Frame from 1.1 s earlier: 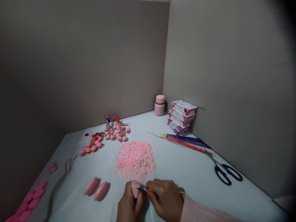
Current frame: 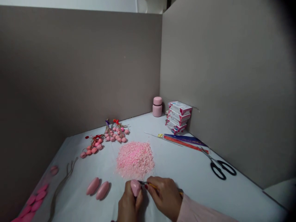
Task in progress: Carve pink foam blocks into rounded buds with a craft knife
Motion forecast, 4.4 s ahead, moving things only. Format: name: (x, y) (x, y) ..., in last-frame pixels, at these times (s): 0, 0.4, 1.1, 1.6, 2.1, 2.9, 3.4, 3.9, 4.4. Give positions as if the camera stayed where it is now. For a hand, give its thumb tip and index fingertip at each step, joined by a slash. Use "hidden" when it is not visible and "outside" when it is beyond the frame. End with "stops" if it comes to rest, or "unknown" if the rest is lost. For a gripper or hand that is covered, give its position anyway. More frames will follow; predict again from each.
right hand: (148, 183)/(149, 189) (146, 191)/(147, 196) (147, 193)/(149, 197) (147, 189)/(148, 194) (146, 191)/(148, 197) (145, 189)/(146, 195) (146, 186)/(148, 193) (144, 191)/(147, 198) (148, 180)/(149, 188)

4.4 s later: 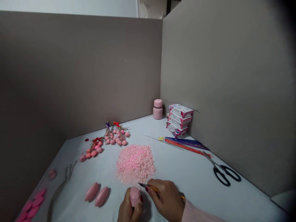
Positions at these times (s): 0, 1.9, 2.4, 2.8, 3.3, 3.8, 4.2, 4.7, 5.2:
yellow craft knife: (159, 191) (159, 193) (158, 191) (158, 191) (156, 197) (157, 196) (156, 199) (158, 197) (159, 194)
right hand: (149, 186)/(150, 194) (147, 189)/(150, 199) (148, 187)/(150, 198) (147, 189)/(149, 198) (145, 199)/(146, 205) (147, 195)/(149, 202) (145, 199)/(148, 206) (146, 196)/(149, 204) (148, 189)/(150, 199)

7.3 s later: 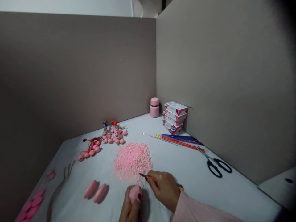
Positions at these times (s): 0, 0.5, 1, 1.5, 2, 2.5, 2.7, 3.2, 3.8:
pink oval foam piece: (135, 194) (134, 192) (133, 191) (132, 186) (130, 190) (132, 193) stops
yellow craft knife: (158, 181) (153, 190) (157, 183) (154, 188) (154, 190) (153, 192) stops
right hand: (148, 177)/(149, 184) (142, 191)/(147, 197) (146, 178)/(147, 186) (144, 187)/(144, 194) (143, 189)/(146, 198) (142, 193)/(146, 201) (143, 192)/(146, 200) (142, 191)/(145, 199) (143, 193)/(145, 201)

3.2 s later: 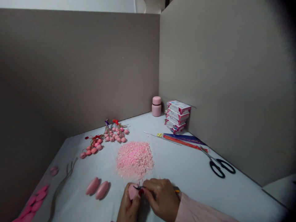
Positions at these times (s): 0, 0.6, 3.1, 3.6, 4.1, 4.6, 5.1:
pink oval foam piece: (133, 191) (133, 192) (131, 190) (138, 196) (133, 192) (132, 191) (137, 196)
yellow craft knife: (154, 190) (154, 191) (154, 190) (156, 184) (154, 192) (155, 191) (158, 184)
left hand: (138, 190)/(140, 190) (139, 190)/(138, 192) (137, 187)/(135, 199) (143, 196)/(139, 201) (139, 191)/(138, 197) (138, 190)/(139, 195) (142, 192)/(140, 199)
right hand: (143, 189)/(146, 197) (144, 191)/(147, 199) (143, 190)/(147, 198) (145, 183)/(148, 191) (143, 195)/(147, 200) (144, 192)/(147, 197) (147, 183)/(149, 190)

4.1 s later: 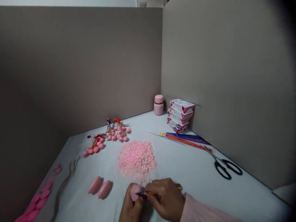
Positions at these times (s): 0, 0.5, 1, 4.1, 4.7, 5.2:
pink oval foam piece: (136, 192) (135, 191) (140, 196) (145, 203) (147, 202) (147, 201)
yellow craft knife: (157, 192) (158, 192) (161, 185) (166, 199) stops
left hand: (142, 192)/(141, 197) (141, 190)/(141, 195) (144, 192)/(143, 199) (156, 203)/(152, 208) (156, 204)/(151, 207) (150, 191)/(152, 206)
right hand: (146, 195)/(150, 201) (147, 192)/(150, 198) (150, 183)/(152, 191) (157, 205)/(158, 208) (158, 203)/(159, 207) (158, 201)/(159, 207)

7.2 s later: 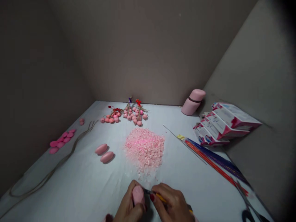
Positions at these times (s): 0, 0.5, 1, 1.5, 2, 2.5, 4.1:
left hand: (148, 202)/(142, 201) (147, 193)/(142, 201) stops
right hand: (152, 195)/(150, 200) (150, 202)/(147, 206) (149, 200)/(147, 205) (154, 189)/(151, 196) (149, 200)/(146, 204) (152, 194)/(149, 198) (151, 195)/(149, 200)

